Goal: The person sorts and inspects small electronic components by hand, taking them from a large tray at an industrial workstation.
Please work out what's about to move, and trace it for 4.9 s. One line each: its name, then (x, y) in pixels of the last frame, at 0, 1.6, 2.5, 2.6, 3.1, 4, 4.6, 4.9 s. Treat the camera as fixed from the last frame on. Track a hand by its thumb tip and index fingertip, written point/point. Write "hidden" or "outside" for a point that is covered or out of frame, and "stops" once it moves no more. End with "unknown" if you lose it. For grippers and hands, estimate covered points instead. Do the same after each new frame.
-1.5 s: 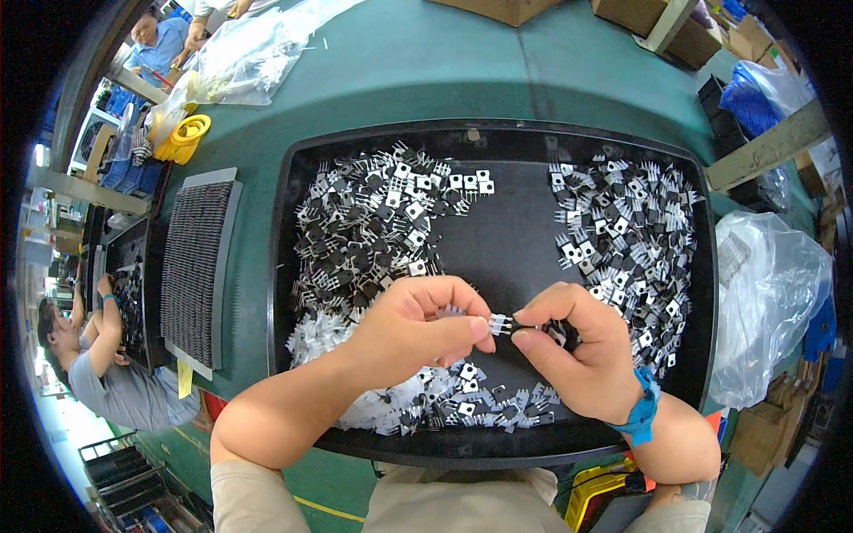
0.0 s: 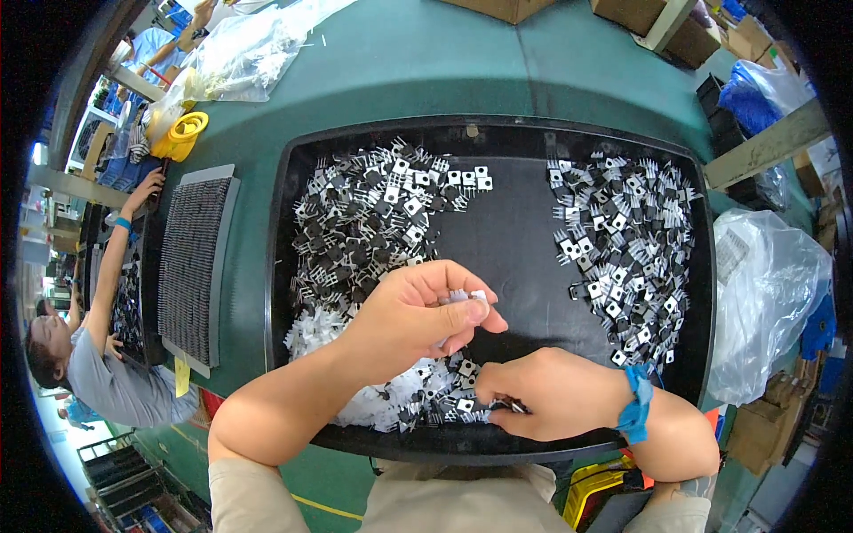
handful of white plastic insulators: (462, 298) (460, 314) (439, 321) (431, 325) (464, 311) (448, 330) (453, 324) (447, 310)
handful of black transistors: (513, 405) (548, 340) (558, 342) (559, 343) (565, 344) (547, 344) (559, 304) (583, 278)
black three-legged transistor: (490, 404) (511, 330) hidden hidden hidden hidden hidden hidden
black three-legged transistor: hidden hidden hidden hidden (525, 341) (504, 337) (511, 330) (544, 270)
left hand: (479, 307)/(489, 298) (482, 330)/(485, 329) (461, 271)/(487, 254) (461, 273)/(486, 263) (473, 295)/(492, 300) (487, 345)/(494, 339) (490, 341)/(490, 342) (473, 314)/(482, 318)
right hand: (501, 417)/(497, 405) (513, 340)/(510, 323) (481, 368)/(487, 354) (470, 381)/(481, 365) (525, 348)/(540, 332) (521, 345)/(515, 332) (520, 318)/(521, 314) (551, 278)/(565, 270)

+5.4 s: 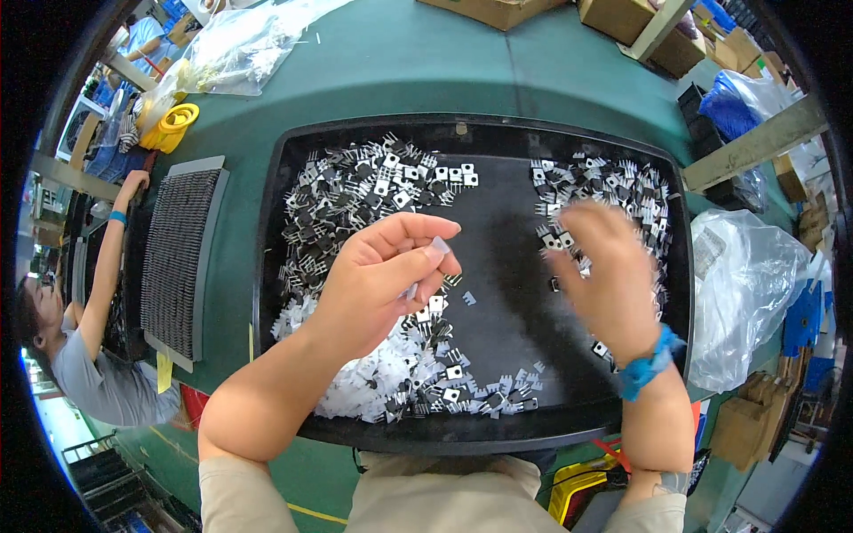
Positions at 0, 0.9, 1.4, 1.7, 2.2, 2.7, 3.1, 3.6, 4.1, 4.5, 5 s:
handful of white plastic insulators: (424, 266) (438, 281) (439, 296) (437, 298) (433, 293) (434, 303) (430, 317) (430, 273) stops
black three-legged transistor: hidden hidden (499, 301) (493, 308) (503, 306) (488, 315) (491, 308) hidden hidden hidden hidden
black three-legged transistor: hidden hidden (479, 344) (479, 344) (479, 344) (479, 344) (479, 344) (480, 346) (481, 348) (480, 313) (490, 305)
left hand: (434, 251)/(452, 228) (466, 290)/(478, 272) (473, 308)/(480, 302) (474, 313)/(482, 308) (472, 301)/(474, 305) (474, 319)/(472, 324) (459, 293)/(465, 299) (458, 280)/(468, 264) stops
right hand: (559, 260)/(565, 225) (486, 359)/(490, 334) (518, 313)/(513, 293) (510, 322)/(501, 301) (512, 319)/(508, 299) (494, 329)/(489, 305) (498, 322)/(489, 296) (488, 354)/(482, 347) (487, 362)/(496, 345) (491, 331)/(497, 311) (496, 316)/(503, 301)

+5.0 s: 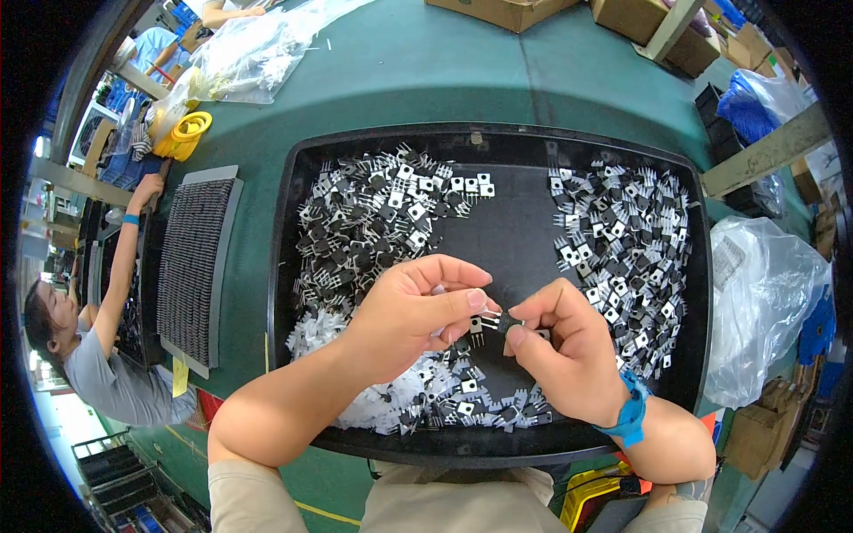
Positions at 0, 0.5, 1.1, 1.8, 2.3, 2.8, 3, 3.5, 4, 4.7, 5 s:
handful of white plastic insulators: (440, 292) (442, 301) (439, 305) (438, 341) (451, 294) (448, 316) (451, 316) (452, 320) (446, 318) (459, 332) (462, 316)
black three-legged transistor: (476, 332) (476, 332) hidden hidden (475, 337) (519, 318) (512, 322) (510, 325) (507, 334) (509, 341) hidden
left hand: (475, 295)/(484, 280) (485, 313)/(489, 294) (482, 312)/(484, 316) (474, 319)/(483, 318) (473, 297)/(490, 280) (488, 326)/(491, 318) (487, 328)/(490, 321) (487, 332)/(492, 324) (481, 328)/(484, 319) (494, 350)/(490, 355) (496, 337)/(502, 336)
right hand: (511, 333)/(517, 318) (508, 332)/(513, 319) (524, 325)/(524, 308) (503, 330)/(507, 325) (490, 352)/(495, 343) (527, 328)/(540, 319) (520, 332)/(534, 324) (517, 339)/(530, 326) (517, 346)/(529, 337) (509, 345)/(517, 348) (521, 333)/(530, 337)

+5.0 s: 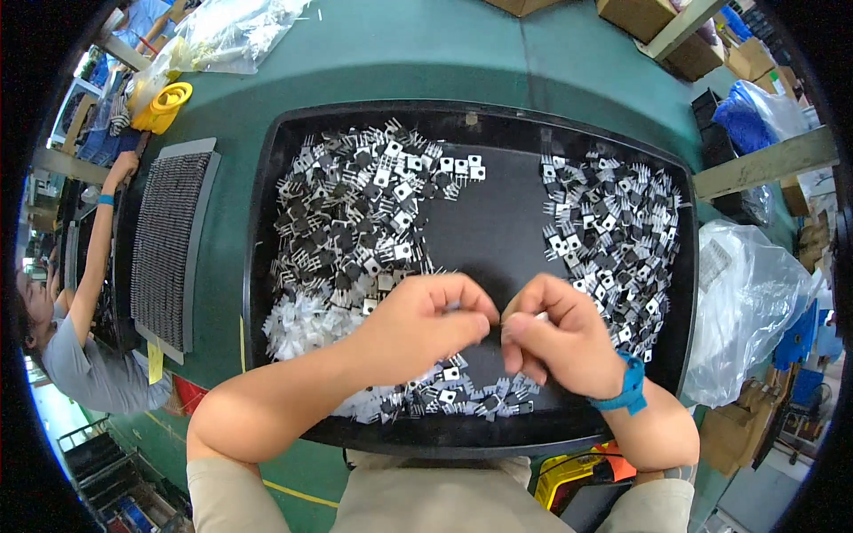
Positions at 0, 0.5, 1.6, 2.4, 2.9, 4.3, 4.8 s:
handful of white plastic insulators: (449, 303) (456, 273) (461, 291) (458, 307) (448, 314) stops
black three-legged transistor: hidden hidden (530, 324) (513, 327) (513, 325) hidden hidden
black three-legged transistor: hidden hidden hidden hidden hidden (505, 348) (511, 313)
left hand: (484, 326)/(488, 324) (480, 287)/(490, 265) (488, 303)/(500, 289) (494, 317)/(501, 301) (487, 329)/(486, 332) (471, 290)/(491, 282) (485, 323)/(494, 314)
right hand: (509, 323)/(518, 327) (495, 405)/(496, 392) (534, 336)/(541, 320) (517, 335)/(523, 318) (514, 340)/(526, 320) (513, 358)/(523, 345) (536, 323)/(532, 306)

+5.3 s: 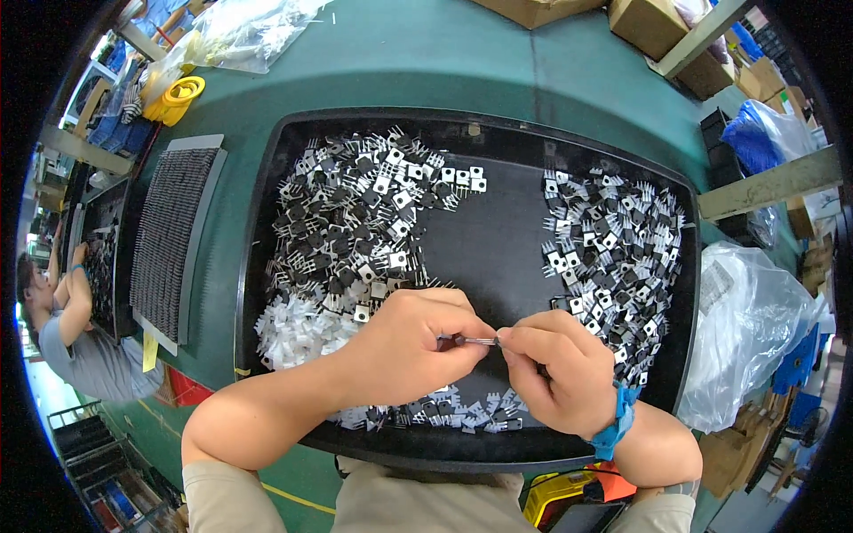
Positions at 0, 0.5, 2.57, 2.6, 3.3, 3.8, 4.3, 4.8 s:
handful of white plastic insulators: (446, 341) (448, 343) hidden hidden (440, 305) hidden hidden hidden
black three-legged transistor: hidden hidden (475, 373) (480, 368) (510, 352) (517, 342) (505, 347) (511, 341)
left hand: (476, 351)/(489, 343) (475, 352)/(485, 345) (468, 304)/(478, 298) (465, 308)/(476, 308) (478, 313)/(491, 307) (484, 323)/(493, 328) (484, 330)/(493, 335) (477, 316)/(487, 326)
right hand: (513, 354)/(505, 333) (510, 362)/(491, 338) (486, 389)/(485, 369) (491, 387)/(490, 367) (522, 363)/(498, 322) (523, 358)/(525, 336) (513, 364)/(514, 341) (523, 353)/(522, 335)

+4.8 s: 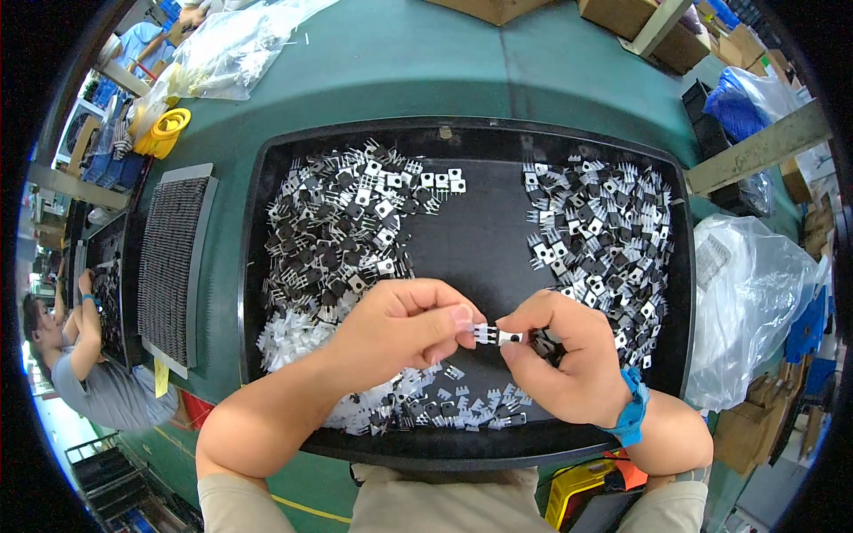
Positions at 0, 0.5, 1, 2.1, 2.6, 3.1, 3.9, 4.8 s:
handful of white plastic insulators: hidden (435, 328) (435, 322) (436, 327) (419, 281) (433, 287) (430, 299) (431, 315)
black three-legged transistor: hidden hidden hidden hidden hidden (475, 366) (494, 353) (498, 337)
left hand: (464, 315)/(476, 324) (471, 346)/(469, 349) (476, 338)/(474, 343) (474, 342)/(473, 350) (450, 284)/(461, 266) (457, 294)/(473, 277) (465, 309)/(476, 292) (471, 332)/(478, 316)
right hand: (514, 347)/(509, 329) (498, 351)/(491, 335) (509, 342)/(507, 321) (499, 328)/(499, 317) (464, 372)/(451, 360) (470, 382)/(467, 359) (498, 362)/(480, 320) (501, 353)/(504, 331)

